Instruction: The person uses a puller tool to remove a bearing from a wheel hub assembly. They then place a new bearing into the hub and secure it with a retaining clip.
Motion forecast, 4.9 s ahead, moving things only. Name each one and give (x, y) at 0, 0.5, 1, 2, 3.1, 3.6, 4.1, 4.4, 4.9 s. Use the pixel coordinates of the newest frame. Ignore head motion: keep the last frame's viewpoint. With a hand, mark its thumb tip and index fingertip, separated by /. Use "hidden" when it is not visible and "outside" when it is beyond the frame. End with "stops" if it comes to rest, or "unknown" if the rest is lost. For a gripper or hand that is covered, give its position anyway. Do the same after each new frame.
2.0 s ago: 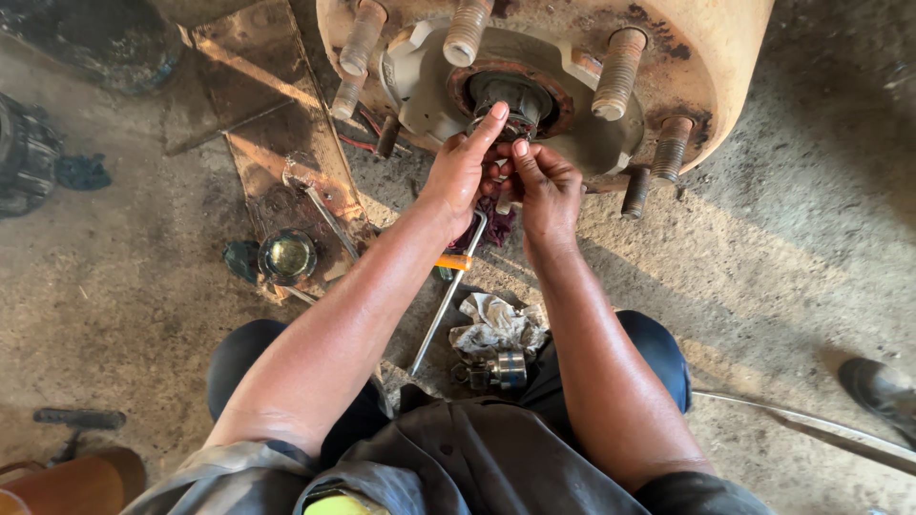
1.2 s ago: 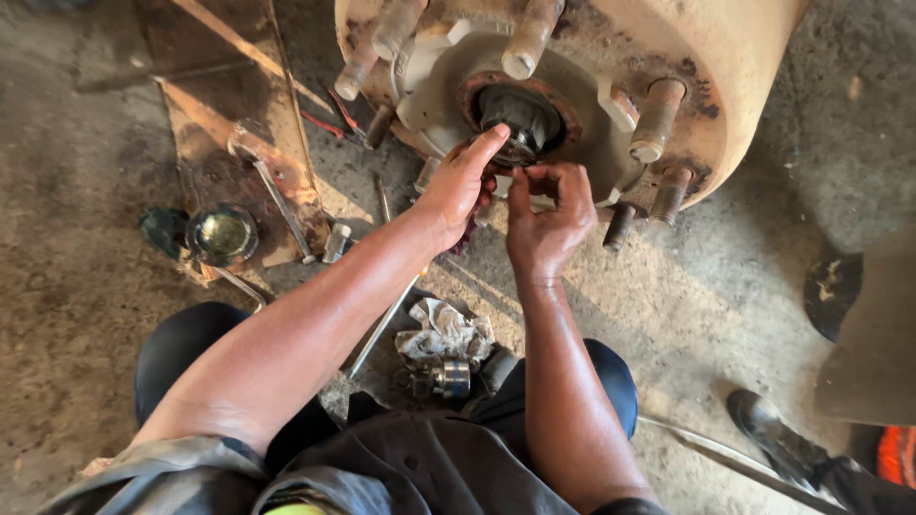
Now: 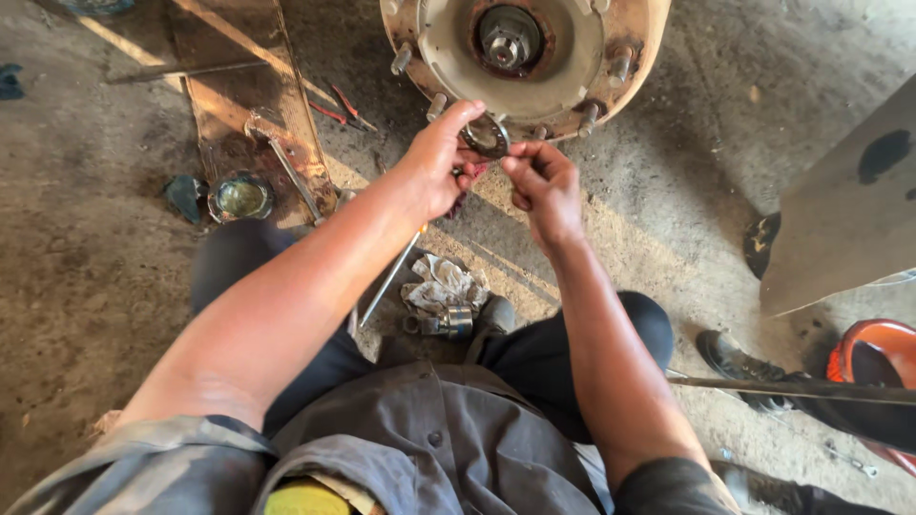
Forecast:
perforated metal lock ring: (484, 134) (501, 112) (490, 99) (491, 91) (485, 94) (491, 85) (482, 93) stops
left hand: (479, 109)/(483, 134) (473, 121)/(475, 133) (460, 98)/(454, 99) (465, 88)/(458, 84) (457, 96)/(450, 98) (459, 77)/(463, 102) (467, 63)/(482, 104) (472, 65)/(483, 108) (471, 67)/(486, 101)
right hand: (514, 162)/(515, 158) (527, 131)/(528, 138) (516, 123)/(521, 127) (516, 113)/(527, 110) (508, 104)/(520, 112) (494, 178)/(483, 164) (477, 153)/(477, 140) (483, 112)/(481, 99) (474, 99)/(478, 91)

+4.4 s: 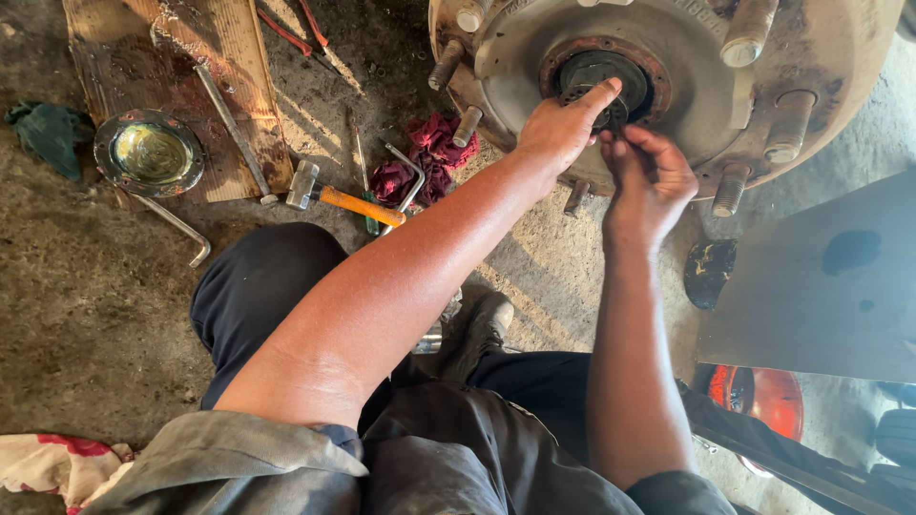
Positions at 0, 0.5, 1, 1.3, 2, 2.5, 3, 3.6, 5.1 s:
left hand: (615, 86)/(581, 121) (614, 90)/(591, 116) (608, 95)/(593, 126) (609, 96)/(596, 124) (611, 92)/(591, 125) (577, 93)/(552, 124) (567, 95)/(548, 124) (561, 94)/(550, 124) (570, 171)/(563, 173)
right hand: (616, 145)/(623, 132) (617, 130)/(628, 126) (623, 130)/(637, 129) (622, 134)/(635, 129) (628, 123)/(641, 129) (626, 115)/(622, 130) (634, 119)/(611, 122) (638, 114)/(598, 134) (578, 196)/(585, 192)

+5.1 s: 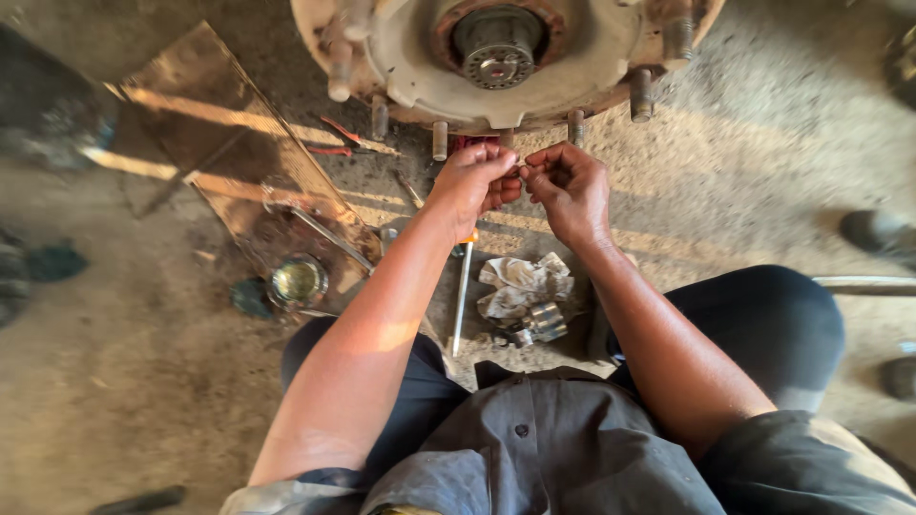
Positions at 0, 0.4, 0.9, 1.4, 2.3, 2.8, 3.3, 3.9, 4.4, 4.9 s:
perforated metal lock ring: (498, 66) (498, 66) (473, 94) (471, 106) (479, 103) (475, 91) (485, 95) (497, 100) (505, 105) (516, 104)
small metal screw: (521, 169) (503, 161) (499, 138) (510, 141) (512, 136) (520, 137) (555, 138) hidden hidden hidden
left hand: (509, 153)/(513, 155) (495, 170)/(489, 151) (501, 87)/(471, 100) (499, 82)/(493, 86) (528, 79)/(499, 91) (516, 64)/(493, 63) (526, 77)/(527, 93) (547, 75)/(533, 89) (555, 92)/(554, 101) (569, 88)/(571, 108)
right hand: (525, 174)/(530, 165) (512, 178)/(507, 160) (503, 153)/(508, 142) (510, 156)/(518, 144) (511, 148)/(522, 140) (522, 153)/(526, 144) (555, 151)/(559, 140) (570, 145)/(575, 137) (564, 142)/(576, 135) (549, 141)/(551, 135)

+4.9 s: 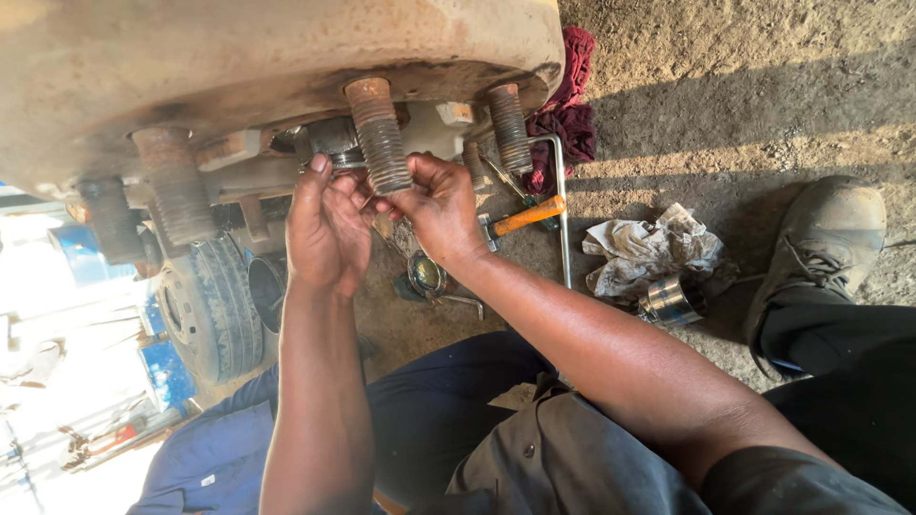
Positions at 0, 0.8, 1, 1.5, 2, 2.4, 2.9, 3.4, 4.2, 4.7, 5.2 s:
perforated metal lock ring: (341, 166) (335, 155) (346, 155) (378, 97) stops
small metal screw: hidden hidden hidden (401, 136) (400, 114) (399, 97) hidden hidden (400, 101) stops
left hand: (314, 160)/(358, 160) (308, 147)/(366, 163) (309, 147)/(367, 165) (327, 227)/(355, 209) (387, 211)/(382, 199) (400, 209)/(386, 198) (381, 221)/(393, 214) (400, 220)/(402, 213) (422, 221)/(406, 213) stops
right hand: (385, 186)/(383, 179) (385, 178)/(374, 171) (385, 170)/(374, 174) (413, 144)/(405, 150) (417, 112)/(403, 125) (414, 88)/(397, 103) (414, 62)/(412, 75) (418, 41)/(414, 50) (408, 85)/(402, 114) (415, 91)/(396, 129) (412, 85)/(394, 122)

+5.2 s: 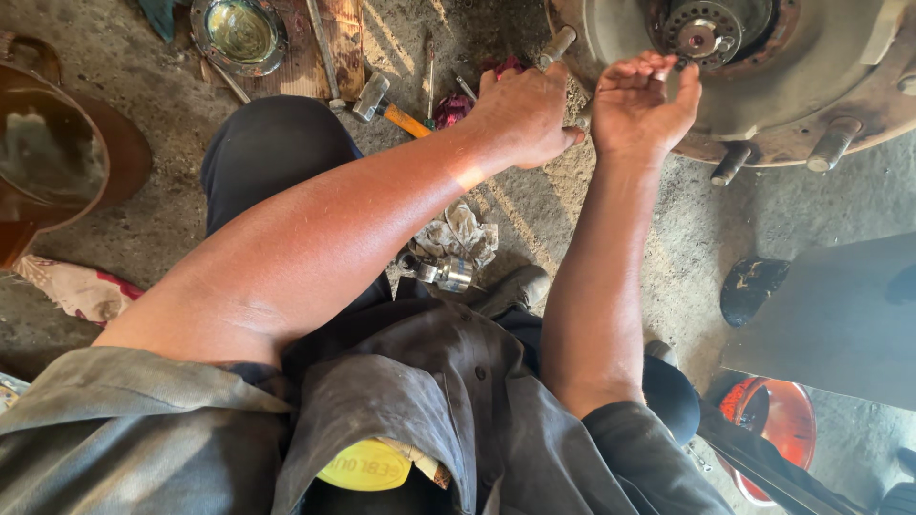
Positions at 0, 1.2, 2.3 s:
red and white floral cloth: (80, 289) (80, 289) (64, 370)
left hand: (580, 140)/(549, 77) (86, 203)/(40, 182) outside
right hand: (690, 73)/(672, 69) (543, 119)/(534, 131) (382, 205)/(383, 208)

